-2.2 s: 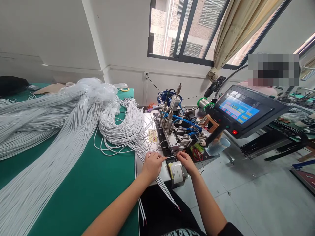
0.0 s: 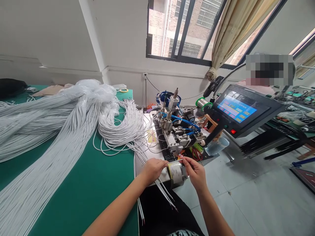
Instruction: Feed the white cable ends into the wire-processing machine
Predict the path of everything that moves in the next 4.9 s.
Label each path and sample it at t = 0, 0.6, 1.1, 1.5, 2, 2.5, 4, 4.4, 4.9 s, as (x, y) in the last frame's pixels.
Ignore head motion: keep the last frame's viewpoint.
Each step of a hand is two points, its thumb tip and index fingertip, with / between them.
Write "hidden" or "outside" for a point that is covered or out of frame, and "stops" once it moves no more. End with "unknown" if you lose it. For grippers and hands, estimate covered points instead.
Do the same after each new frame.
white cable with stripped end: (173, 162) (173, 160) (170, 157) stops
left hand: (165, 165)/(167, 163) (164, 164)/(168, 160) (162, 163)/(166, 160) stops
right hand: (184, 160)/(180, 158) (182, 159)/(181, 159) (178, 156)/(177, 159) (176, 154)/(177, 158) stops

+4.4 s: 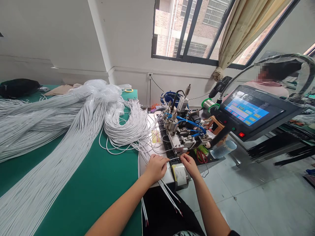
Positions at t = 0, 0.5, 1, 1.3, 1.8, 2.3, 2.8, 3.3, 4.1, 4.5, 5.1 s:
white cable with stripped end: (174, 158) (174, 158) (174, 158) (174, 158) (173, 158) (174, 158) (168, 151) (168, 151) hidden hidden hidden
white cable with stripped end: hidden hidden hidden hidden hidden hidden hidden (172, 195) (181, 174) (180, 165) (176, 160)
left hand: (165, 164)/(170, 161) (166, 164)/(170, 161) (165, 163)/(170, 160) (165, 163)/(170, 161) (164, 164)/(170, 161) (164, 164)/(170, 161) (162, 162)/(166, 155) (163, 162)/(168, 157) (172, 173)/(176, 171) (175, 166)/(175, 167) (172, 161)/(171, 163)
right hand: (180, 156)/(183, 161) (180, 156)/(183, 161) (180, 156)/(182, 161) (180, 156)/(182, 161) (180, 156)/(182, 161) (180, 156)/(183, 162) (187, 160)/(186, 165) (173, 189)/(171, 191) (188, 178)/(186, 179) (189, 163)/(185, 162) (184, 158)/(180, 157)

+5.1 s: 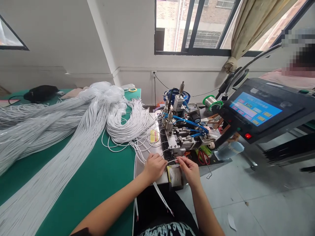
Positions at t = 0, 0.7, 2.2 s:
right hand: (179, 160)/(176, 158) (178, 159)/(177, 160) (239, 125)/(247, 117)

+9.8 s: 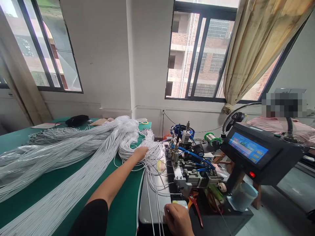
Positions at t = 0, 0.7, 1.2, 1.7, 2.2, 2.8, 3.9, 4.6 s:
white cable with stripped end: hidden (169, 163) (178, 203) (178, 194) (179, 193) (178, 194) (181, 193) (177, 193)
left hand: (149, 149)/(148, 146) (163, 167)/(163, 170) (170, 203)/(171, 205) (172, 198)/(176, 195) (170, 196)/(176, 193) (168, 196)/(177, 193) (167, 195)/(178, 191) (167, 193)/(174, 193)
right hand: (169, 209)/(167, 213) (176, 207)/(173, 209) (185, 203)/(182, 202) (182, 193)/(182, 197) (183, 191)/(183, 194) (183, 192)/(183, 197) (186, 190)/(184, 195) (181, 192)/(181, 194)

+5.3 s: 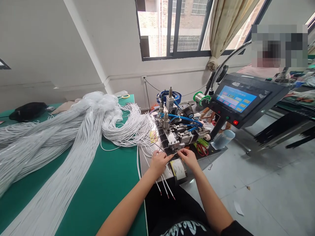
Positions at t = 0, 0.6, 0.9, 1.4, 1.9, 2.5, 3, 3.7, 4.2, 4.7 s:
white cable with stripped end: (175, 153) (175, 153) (175, 153) (175, 153) (176, 153) (166, 148) hidden hidden hidden hidden
white cable with stripped end: hidden hidden hidden hidden hidden hidden (169, 162) (170, 157) (173, 154) (172, 154)
left hand: (164, 158)/(173, 155) (165, 159)/(174, 153) (165, 158)/(175, 153) (165, 159)/(176, 154) (166, 158)/(176, 153) (163, 159)/(169, 153) (164, 157)/(169, 152) (168, 158)/(170, 158) (167, 155)/(169, 154) (165, 155)/(166, 157)
right hand: (178, 151)/(178, 155) (177, 151)/(179, 155) (177, 151)/(179, 155) (177, 152)/(179, 156) (177, 152)/(179, 157) (175, 167)/(176, 170) (172, 161)/(171, 164) (173, 153)/(173, 157) (179, 153)/(179, 155) (179, 152)/(179, 154)

